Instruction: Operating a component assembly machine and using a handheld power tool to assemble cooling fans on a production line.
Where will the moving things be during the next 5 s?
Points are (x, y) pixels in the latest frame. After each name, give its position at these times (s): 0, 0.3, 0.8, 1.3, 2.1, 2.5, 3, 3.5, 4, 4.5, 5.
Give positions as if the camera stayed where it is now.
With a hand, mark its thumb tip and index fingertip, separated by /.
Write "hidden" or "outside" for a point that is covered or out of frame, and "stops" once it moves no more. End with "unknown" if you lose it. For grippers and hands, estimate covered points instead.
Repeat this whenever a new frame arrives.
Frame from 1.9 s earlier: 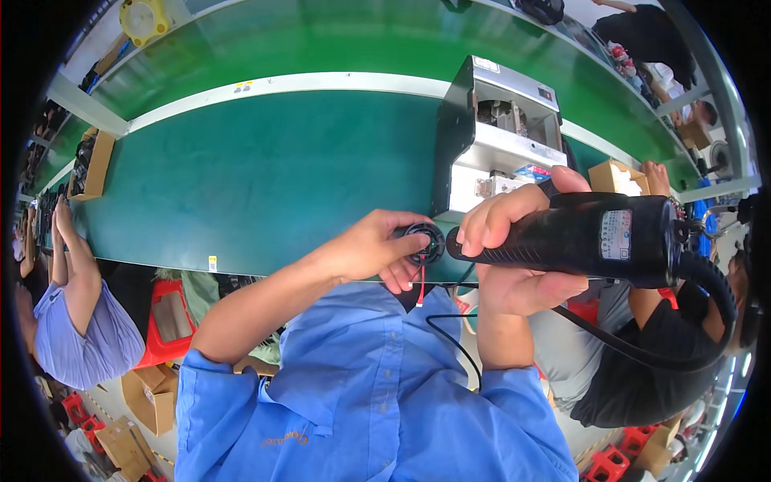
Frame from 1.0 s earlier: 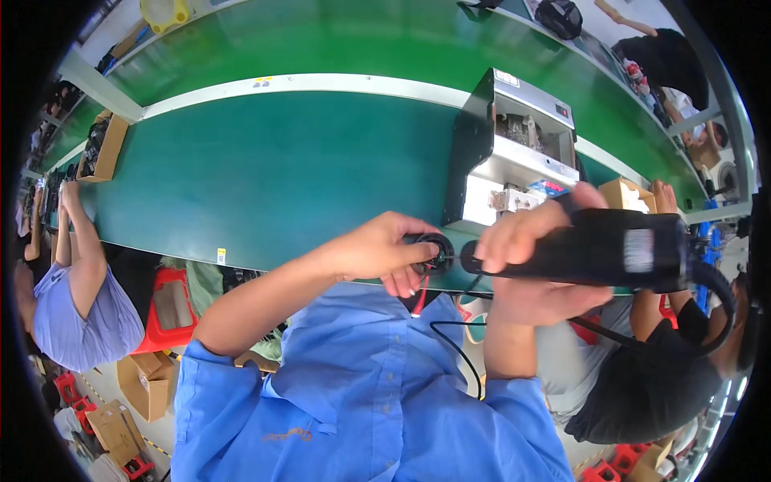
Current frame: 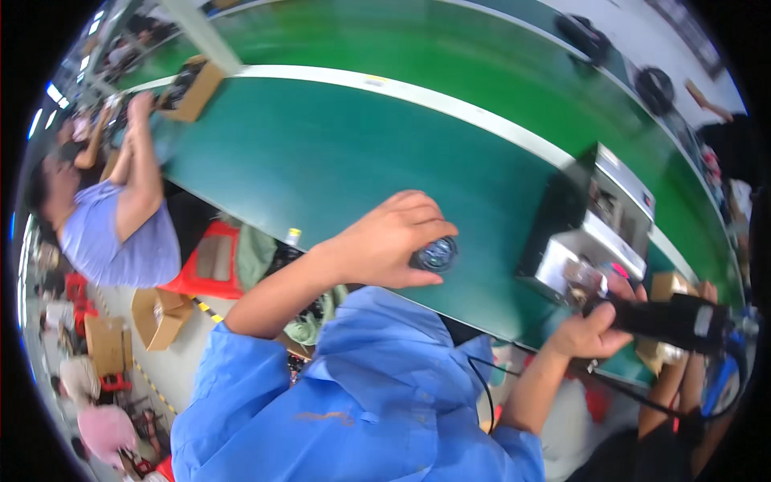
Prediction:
small round black cooling fan with red wire: (435, 252) (323, 136) (245, 122) (251, 117) stops
black corded electric screwdriver: (660, 321) (659, 317) (637, 322) (641, 275) (653, 270) (680, 260) (673, 271) (665, 284) (669, 302) (671, 329) (656, 335)
left hand: (433, 275)/(454, 230) (330, 151)/(325, 114) (259, 130)/(238, 97) (337, 178)/(336, 152) (332, 168)/(328, 150) (340, 174)/(336, 154) (343, 175)/(336, 156) (342, 182)/(335, 157) (341, 187)/(332, 156) (339, 199)/(329, 166) (321, 302)/(319, 299)
right hand: (611, 308)/(639, 291) (613, 308)/(640, 290) (586, 315)/(614, 291) (602, 275)/(634, 270) (611, 272)/(634, 266) (621, 269)/(628, 264) (628, 271)/(626, 265) (627, 279)/(630, 270) (631, 294)/(651, 276) (631, 314)/(646, 299) (601, 316)/(628, 296)

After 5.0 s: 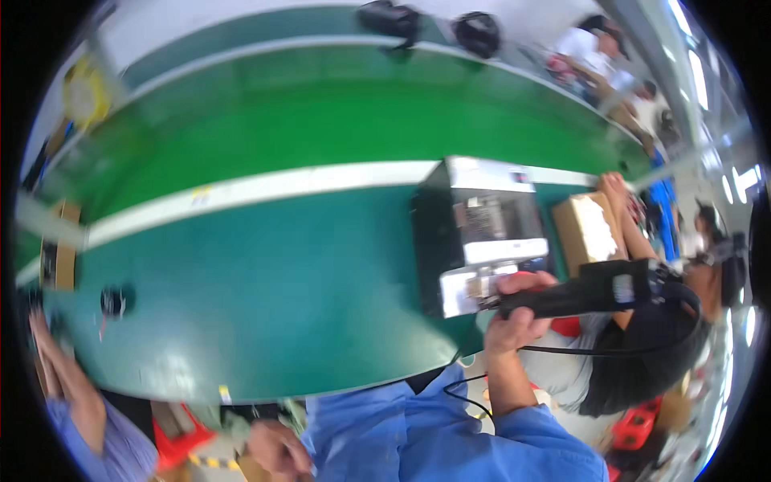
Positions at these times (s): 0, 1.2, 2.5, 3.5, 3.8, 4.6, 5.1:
black corded electric screwdriver: (584, 293) (522, 280) (526, 284) (542, 295) (539, 298) (551, 268) (565, 287)
left hand: (285, 430)/(282, 428) (246, 347)/(252, 339) (255, 388)/(263, 375) (266, 412)/(277, 394) (262, 422)/(272, 403) (255, 441)/(266, 416) (255, 424)/(272, 400)
right hand: (524, 313)/(539, 270) (486, 306)/(498, 284) (486, 303)/(499, 282) (490, 314)/(509, 281) (490, 317)/(507, 284) (501, 302)/(513, 276) (508, 312)/(521, 277)

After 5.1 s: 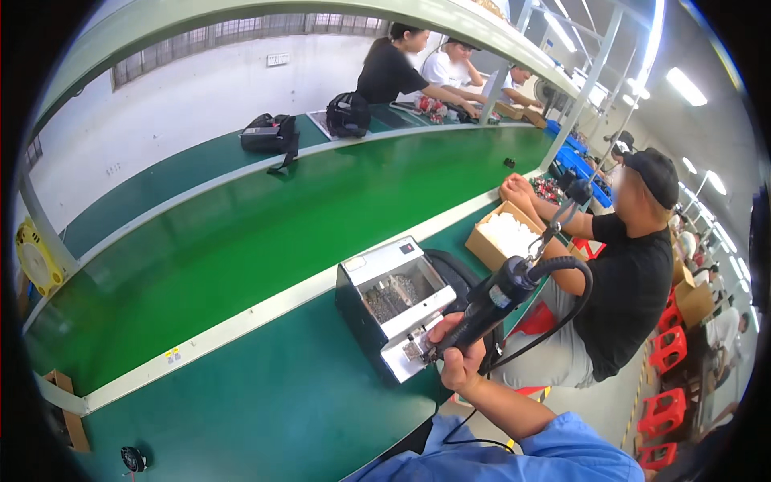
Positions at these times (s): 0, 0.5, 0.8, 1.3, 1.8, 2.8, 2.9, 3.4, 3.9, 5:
black corded electric screwdriver: (488, 307) (479, 313) (467, 329) (443, 334) (440, 323) (477, 343) (469, 347) (472, 346) stops
left hand: outside outside outside outside (262, 419)/(265, 406) (289, 347)/(294, 343) (289, 348)/(294, 345) (294, 351)/(297, 346) stops
right hand: (448, 355)/(448, 320) (443, 358)/(438, 331) (434, 362)/(431, 342) (422, 368)/(428, 343) (420, 358)/(427, 334) (429, 368)/(432, 349) stops

